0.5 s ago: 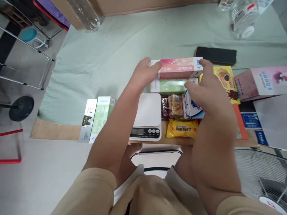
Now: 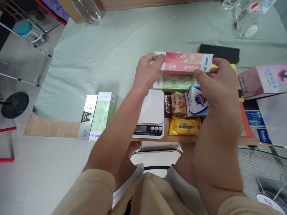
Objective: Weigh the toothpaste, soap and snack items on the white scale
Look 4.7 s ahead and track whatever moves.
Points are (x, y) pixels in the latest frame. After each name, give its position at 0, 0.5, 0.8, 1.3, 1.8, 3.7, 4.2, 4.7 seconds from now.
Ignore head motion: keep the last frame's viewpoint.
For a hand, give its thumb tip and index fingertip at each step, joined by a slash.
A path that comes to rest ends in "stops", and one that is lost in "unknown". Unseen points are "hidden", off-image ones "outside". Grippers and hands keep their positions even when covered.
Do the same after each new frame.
pink toothpaste box: (184, 63) (138, 98) (143, 104) (122, 102) (61, 122) hidden (76, 117) (76, 117)
left hand: (162, 56)/(159, 66) (130, 121)/(127, 111) (131, 125)/(124, 106) (117, 126)/(113, 109) (64, 137)/(53, 136) unknown

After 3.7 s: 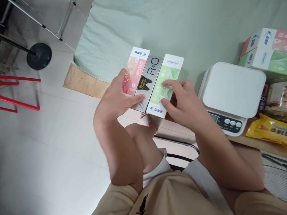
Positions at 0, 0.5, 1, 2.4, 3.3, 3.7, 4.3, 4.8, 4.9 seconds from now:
green toothpaste box: (269, 62) (269, 62) (269, 62) outside (242, 88) (223, 78) (183, 91) (181, 93) (181, 93)
right hand: (163, 100)/(161, 85) (226, 94)/(217, 74) outside unknown

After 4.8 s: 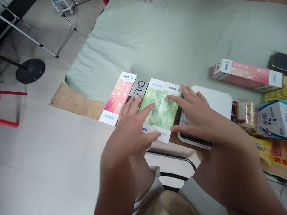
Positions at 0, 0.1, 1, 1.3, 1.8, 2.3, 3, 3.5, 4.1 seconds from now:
green toothpaste box: (151, 104) (151, 104) (144, 85) (144, 85) (144, 85) (144, 85) (144, 85) (148, 96) (139, 95)
green toothpaste box: (167, 112) (167, 112) (160, 128) (160, 128) (160, 128) (160, 128) (160, 128) (166, 106) (156, 102)
pink toothpaste box: (248, 75) (248, 75) (248, 75) (254, 71) (251, 79) (273, 69) (217, 111) (218, 112) (188, 102)
silver R&O toothpaste box: (136, 96) (136, 96) (136, 96) (136, 96) (136, 96) (136, 96) (136, 96) (133, 100) (120, 99)
left hand: (155, 132)/(154, 106) (156, 133)/(154, 106) (230, 88)/(222, 89) (233, 81)/(238, 63) (222, 86)/(228, 75) (236, 79)/(238, 69) (205, 111)/(192, 90) (170, 117)/(162, 93) (163, 111)/(151, 90)
right hand: (168, 127)/(167, 97) (168, 127)/(167, 98) outside/(283, 75) (286, 86)/(280, 78) (276, 87)/(267, 84) outside (229, 102)/(221, 85) (206, 106)/(213, 88) (184, 102)/(181, 83)

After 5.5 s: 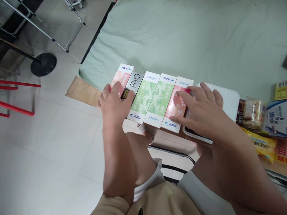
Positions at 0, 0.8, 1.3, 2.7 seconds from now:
pink toothpaste box: (178, 104) (178, 104) (178, 101) (260, 109)
right hand: (171, 113)/(176, 95) (171, 115)/(177, 94) (157, 131)/(157, 104) outside

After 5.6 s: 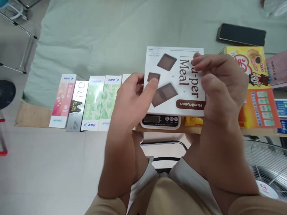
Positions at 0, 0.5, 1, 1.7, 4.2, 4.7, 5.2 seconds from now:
white Su-per Meal box: (175, 81) (174, 81) (171, 79) (171, 76) (41, 102) (59, 94) (49, 96)
left hand: (156, 77)/(152, 83) (147, 75)/(143, 76) (152, 77)/(156, 71) (137, 73)/(141, 69) (7, 132)/(14, 126) unknown
right hand: (203, 77)/(195, 75) (210, 83)/(210, 70) unknown

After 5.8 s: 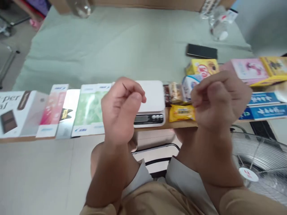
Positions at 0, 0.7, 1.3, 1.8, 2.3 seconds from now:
yellow puff snack box: (204, 68) (205, 71) (223, 63) (213, 55) (170, 62)
left hand: (137, 94)/(144, 102) (211, 64)/(208, 59) (219, 56)/(214, 53) (218, 35)/(214, 33) (149, 62)/(133, 72)
right hand: (207, 82)/(194, 93) (256, 73)/(239, 80) (247, 72)/(232, 75) (237, 75)/(230, 77) (180, 99)/(178, 80)

